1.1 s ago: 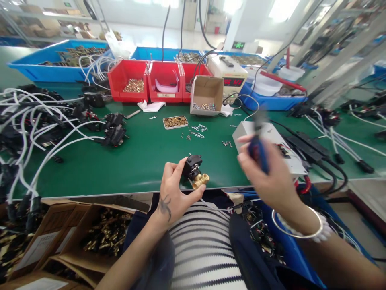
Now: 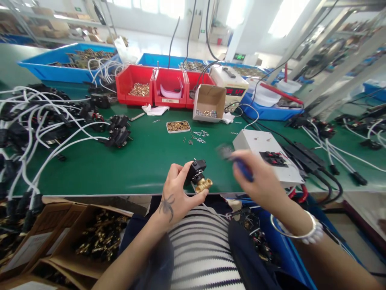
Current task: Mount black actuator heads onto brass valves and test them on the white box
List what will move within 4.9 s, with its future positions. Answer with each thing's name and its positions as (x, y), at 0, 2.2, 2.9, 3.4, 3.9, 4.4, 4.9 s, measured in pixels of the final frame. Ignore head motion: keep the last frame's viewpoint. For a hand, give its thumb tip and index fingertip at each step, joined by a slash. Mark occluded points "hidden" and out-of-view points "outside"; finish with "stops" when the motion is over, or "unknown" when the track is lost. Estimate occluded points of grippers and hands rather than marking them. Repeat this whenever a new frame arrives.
blue-handled pliers: (238, 164) hidden hidden (267, 154) (221, 172) (208, 168) (208, 178)
left hand: (203, 188)/(195, 162) (207, 188)/(198, 162) (204, 186)/(194, 162) (203, 187)/(193, 162) (204, 187)/(198, 162) (204, 187)/(198, 167) (205, 189)/(200, 173)

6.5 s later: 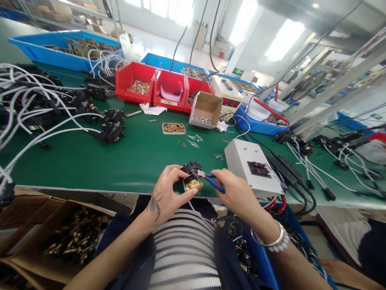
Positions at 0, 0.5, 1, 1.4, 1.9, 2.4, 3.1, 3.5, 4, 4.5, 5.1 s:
blue-handled pliers: (210, 180) (236, 169) (246, 178) (212, 183) (239, 175) (238, 179) (247, 174) (217, 178) (221, 176) (255, 170) (234, 168)
right hand: (225, 176)/(219, 171) (229, 172)/(225, 168) (235, 173)/(231, 169) (227, 177)/(223, 173) (230, 175)/(226, 171) (233, 174)/(229, 169) (235, 170)/(230, 165) (231, 174)/(226, 169) (227, 177)/(221, 172) (235, 172)/(230, 167) (230, 172)/(223, 167)

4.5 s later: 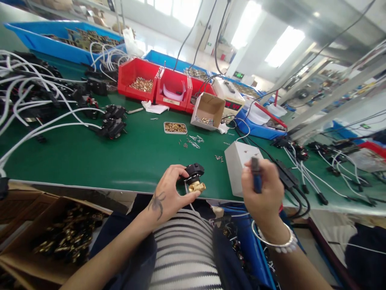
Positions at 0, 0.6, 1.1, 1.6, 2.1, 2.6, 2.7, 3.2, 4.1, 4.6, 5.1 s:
brass valve with black actuator head: (195, 178) (194, 178) (194, 178) (193, 179) (194, 177) (195, 177) (193, 179) (191, 176) (214, 190) (206, 189) (216, 206)
blue-handled pliers: (256, 174) (236, 171) (232, 177) (213, 180) (245, 170) (207, 181) (215, 178) (208, 173) (216, 175) (225, 178) (225, 178)
left hand: (195, 191)/(187, 179) (194, 190)/(186, 178) (194, 191)/(186, 178) (194, 190)/(185, 177) (194, 190)/(185, 177) (194, 190)/(185, 177) (194, 190)/(186, 177) (192, 186)/(181, 176) (217, 212)/(217, 188) (203, 175)/(204, 175) (213, 188)/(211, 178)
right hand: (236, 175)/(232, 169) (231, 174)/(225, 169) (232, 176)/(227, 172) (226, 180)/(217, 176) (233, 172)/(226, 167) (222, 180)/(213, 176) (223, 179)/(213, 173) (207, 177)/(210, 168) (221, 186)/(214, 166) (252, 143)/(253, 138) (241, 147)/(242, 146)

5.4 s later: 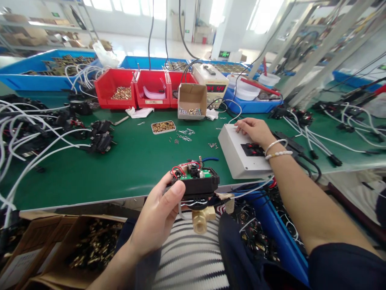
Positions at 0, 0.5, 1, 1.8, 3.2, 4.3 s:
brass valve with black actuator head: (198, 193) (197, 194) (197, 193) (178, 191) (179, 190) (195, 186)
left hand: (186, 177)/(196, 169) (184, 177)/(195, 167) (183, 178)/(196, 172) (175, 175)/(197, 182) (168, 166)/(193, 175) (183, 176)/(192, 168)
right hand: (234, 122)/(235, 127) (237, 121)/(235, 127) (235, 119)/(235, 127) (237, 119)/(235, 127) (240, 116)/(237, 130) (238, 113)/(238, 130)

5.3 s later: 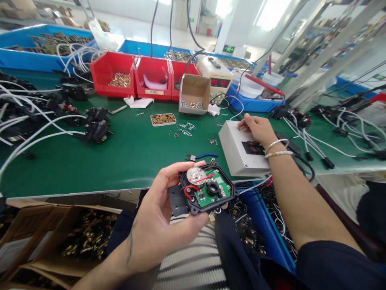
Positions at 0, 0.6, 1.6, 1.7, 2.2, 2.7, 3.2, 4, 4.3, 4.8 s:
brass valve with black actuator head: (204, 190) (204, 190) (187, 187) (183, 186) (174, 187) (180, 186) (180, 187) (190, 180) (194, 182) (193, 183)
left hand: (215, 209)/(196, 168) (208, 197)/(194, 163) (168, 162)/(189, 165) (161, 160)/(188, 166) (151, 158)/(189, 163) (147, 153)/(189, 162) (148, 154)/(190, 164) (178, 166)/(185, 159) (180, 170)/(184, 162) (180, 170)/(184, 163)
right hand: (242, 113)/(239, 128) (234, 124)/(235, 124) (233, 126)/(235, 124) (232, 126)/(234, 124) (234, 126)/(234, 124) (236, 117)/(237, 123) stops

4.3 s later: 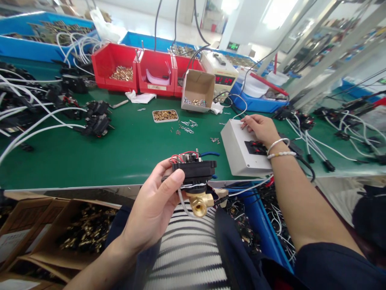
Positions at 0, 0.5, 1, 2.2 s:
right hand: (241, 115)/(241, 123) (242, 117)/(240, 123) (241, 116)/(240, 123) (250, 116)/(249, 117)

